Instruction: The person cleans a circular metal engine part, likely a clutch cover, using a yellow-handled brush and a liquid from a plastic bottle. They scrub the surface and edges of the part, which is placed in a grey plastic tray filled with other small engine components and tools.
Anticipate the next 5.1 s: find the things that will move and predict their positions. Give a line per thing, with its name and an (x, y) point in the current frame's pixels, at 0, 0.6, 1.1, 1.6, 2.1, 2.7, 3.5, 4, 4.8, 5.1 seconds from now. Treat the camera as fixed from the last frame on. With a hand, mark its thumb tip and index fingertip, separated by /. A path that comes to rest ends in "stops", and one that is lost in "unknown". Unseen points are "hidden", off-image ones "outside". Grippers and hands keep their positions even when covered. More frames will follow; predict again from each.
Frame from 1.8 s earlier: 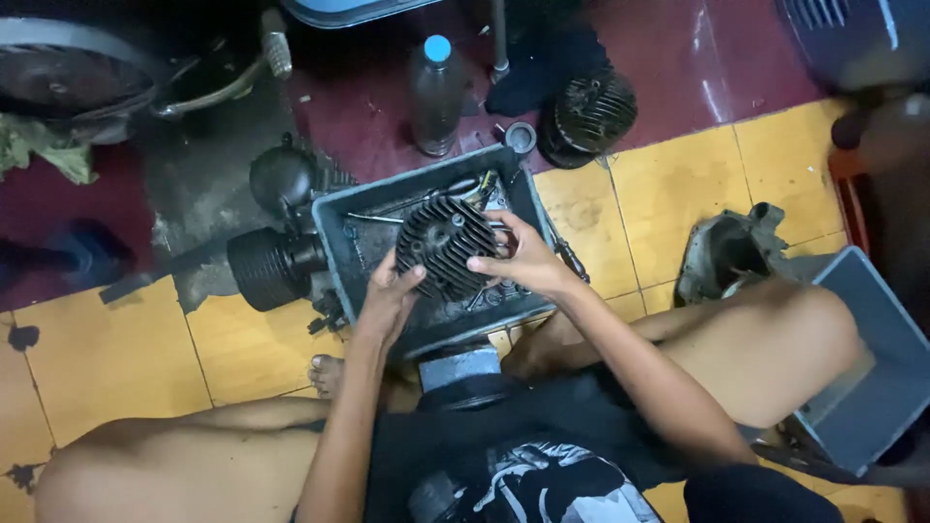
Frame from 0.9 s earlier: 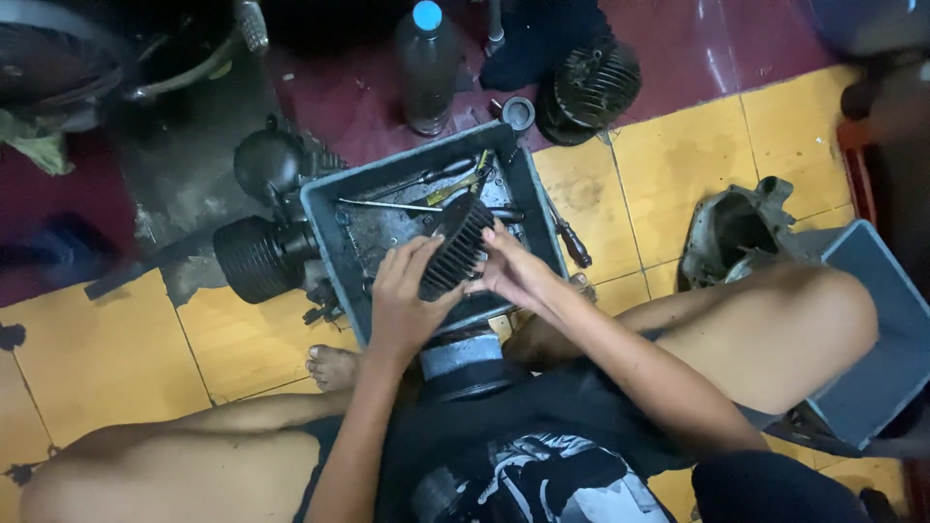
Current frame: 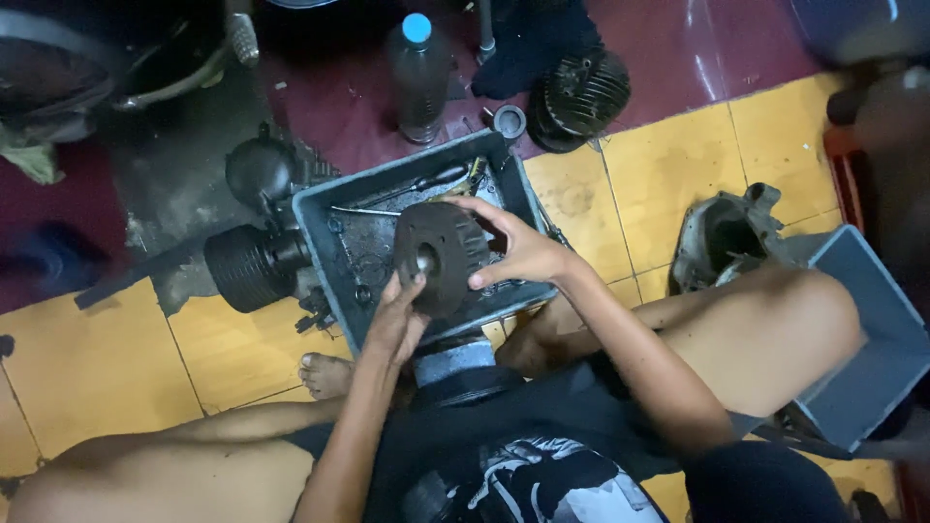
round finned metal cylinder head: (439, 257) (399, 261) (344, 243) (331, 230) (358, 232) (371, 233) (383, 249) (395, 257) (372, 240) (354, 231)
yellow wire brush: (475, 174) (475, 174) (475, 174) (475, 174) (460, 224) (446, 174) (409, 282) (428, 252) (429, 291) (409, 259)
left hand: (425, 272)/(424, 248) (392, 265)/(379, 236) (339, 242)/(317, 265) (326, 239)/(327, 236) (359, 237)/(345, 228) (375, 240)/(352, 237) (394, 247)/(346, 245) (395, 261)/(358, 257) (378, 239)/(325, 247) (363, 238)/(315, 247)
right hand: (465, 286)/(446, 194) (445, 307)/(440, 205) (460, 222)/(463, 204) (422, 245)/(434, 249) (439, 253)/(453, 242) (492, 223)/(484, 217) (464, 319)/(443, 286) (467, 295)/(452, 260) (455, 316)/(445, 291) (457, 307)/(441, 275)

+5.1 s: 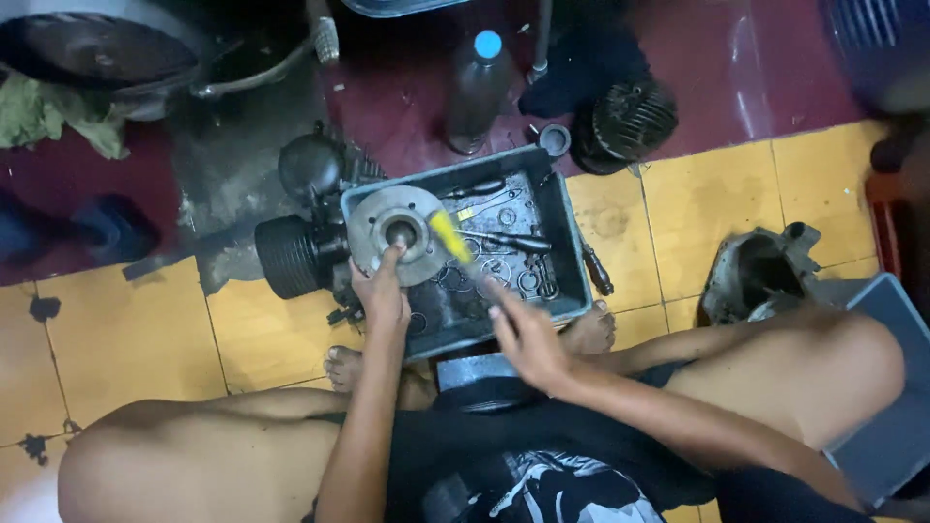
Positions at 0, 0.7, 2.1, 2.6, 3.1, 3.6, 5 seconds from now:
round finned metal cylinder head: (400, 234) (434, 254) (430, 251) (432, 240) (432, 252) (447, 248) (431, 267)
yellow wire brush: (468, 261) (483, 239) (474, 239) (471, 272) (500, 238) (487, 266) (451, 277)
left hand: (409, 241)/(359, 246) (435, 257)/(395, 245) (432, 254)/(388, 235) (430, 243)/(387, 232) (432, 253)/(402, 261) (445, 249)/(414, 253) (453, 300)/(394, 247)
right hand: (494, 316)/(481, 283) (506, 298)/(497, 262) (508, 295)/(494, 263) (502, 316)/(487, 285) (508, 281)/(505, 260) (498, 295)/(496, 279) (462, 322)/(458, 289)

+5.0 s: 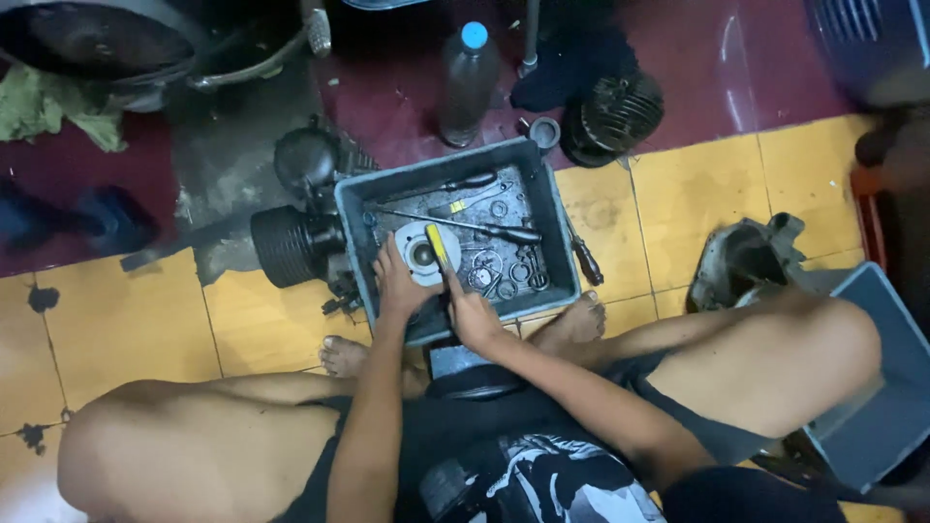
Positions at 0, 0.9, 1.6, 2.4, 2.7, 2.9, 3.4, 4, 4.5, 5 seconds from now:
yellow wire brush: (445, 263) (448, 240) (464, 267) (462, 260) (452, 232) (467, 263) (447, 247) (452, 247) (467, 266) (455, 228)
right hand: (455, 306)/(451, 274) (459, 282)/(455, 249) (482, 307)/(481, 302) (490, 299)/(471, 270) (478, 270)/(461, 243) (499, 303)/(477, 272) (473, 280)/(455, 256) (478, 287)/(462, 259) (497, 307)/(479, 277) (477, 269)/(468, 240)

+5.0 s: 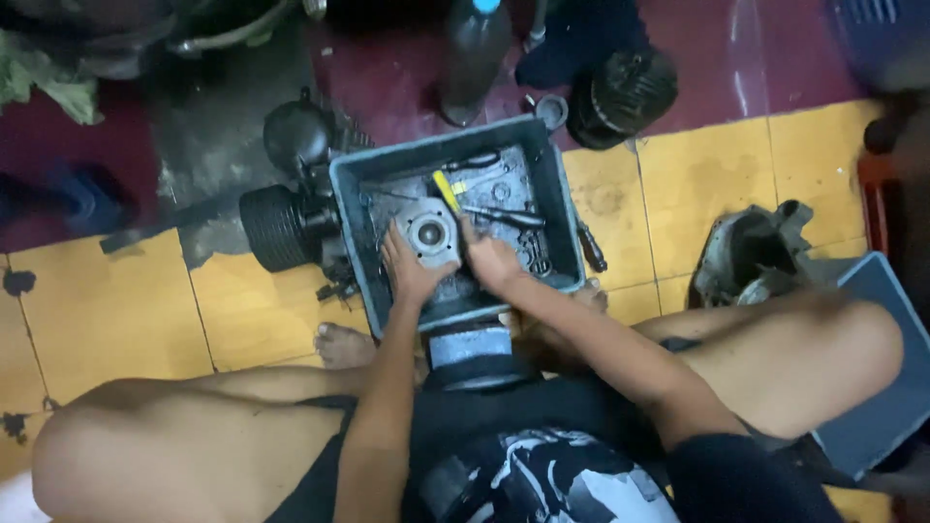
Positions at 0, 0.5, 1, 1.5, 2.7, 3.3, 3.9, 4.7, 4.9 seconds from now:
yellow wire brush: (456, 209) (453, 219) (469, 241) (445, 233) (452, 220) (455, 211) (454, 210) (446, 197) (455, 219)
left hand: (459, 264)/(391, 220) (456, 267)/(392, 218) (461, 263)/(395, 210) (451, 252)/(385, 214) (439, 261)/(395, 199) (458, 250)/(395, 193) (445, 262)/(412, 184) (443, 263)/(420, 186) (442, 263)/(421, 186)
right hand: (478, 252)/(469, 222) (467, 266)/(463, 235) (489, 288)/(482, 257) (472, 267)/(460, 248) (466, 257)/(468, 237) (472, 250)/(465, 219) (468, 253)/(464, 217) (457, 239)/(454, 206) (470, 265)/(467, 244)

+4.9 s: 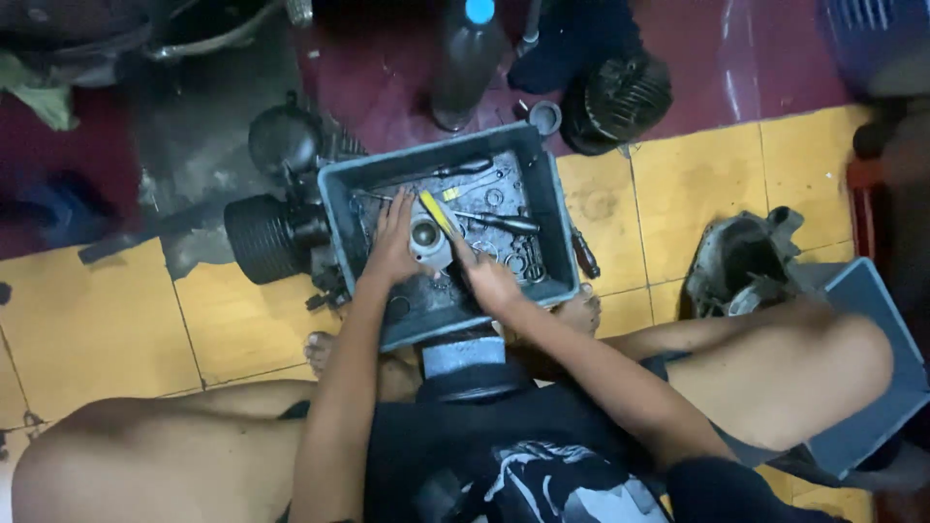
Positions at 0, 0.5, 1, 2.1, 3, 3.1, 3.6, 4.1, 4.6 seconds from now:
yellow wire brush: (448, 228) (472, 234) (465, 232) (440, 211) (467, 239) (465, 240) (458, 245) (517, 195) (527, 194)
left hand: (436, 273)/(413, 195) (412, 263)/(438, 195) (454, 267)/(397, 202) (439, 273)/(404, 200) (440, 274)/(392, 202) (434, 273)/(394, 209) (420, 274)/(397, 209) (456, 265)/(400, 199) (457, 276)/(410, 218)
right hand: (464, 274)/(460, 252) (471, 279)/(477, 263) (468, 278)/(469, 264) (459, 248)/(461, 226) (491, 281)/(477, 249) (491, 280)/(475, 248) (482, 286)/(482, 276) (526, 229)/(525, 195) (531, 244)/(531, 214)

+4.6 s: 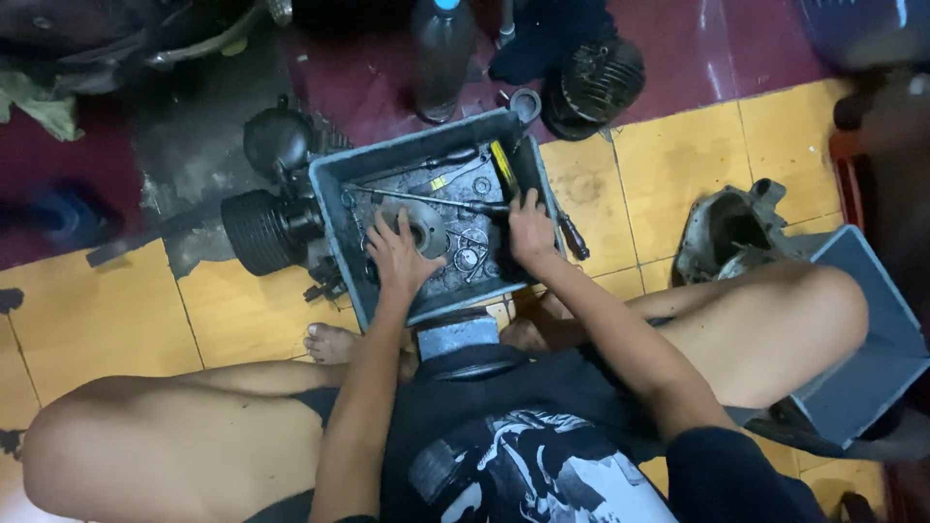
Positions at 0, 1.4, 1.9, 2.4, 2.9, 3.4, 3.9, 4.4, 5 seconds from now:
round finned metal cylinder head: (411, 235) (410, 224) (412, 228) (417, 226) (423, 218) (423, 218) (411, 222) stops
small flat paintbrush: (449, 177) (456, 171) (433, 205) (439, 226) (488, 200) (490, 172) stops
plastic bottle with blue cap: (442, 60) (442, 60) (442, 60) (442, 60) (442, 60) (413, 68) (464, 180) (525, 207) (516, 217)
left hand: (447, 263)/(399, 207) (444, 246)/(394, 205) (443, 263)/(375, 227) (430, 267)/(379, 210) (478, 68)/(382, 12) (439, 64)/(359, 27) (442, 225)/(359, 199) (418, 252)/(374, 233) (391, 249)/(381, 243)
right hand: (518, 229)/(517, 200) (466, 185)/(465, 172) (443, 214)/(439, 208) (440, 241)/(437, 233) (497, 189)/(496, 191) (485, 160)/(543, 82) (495, 229)/(472, 148) (523, 238)/(488, 187) (519, 238)/(472, 201)

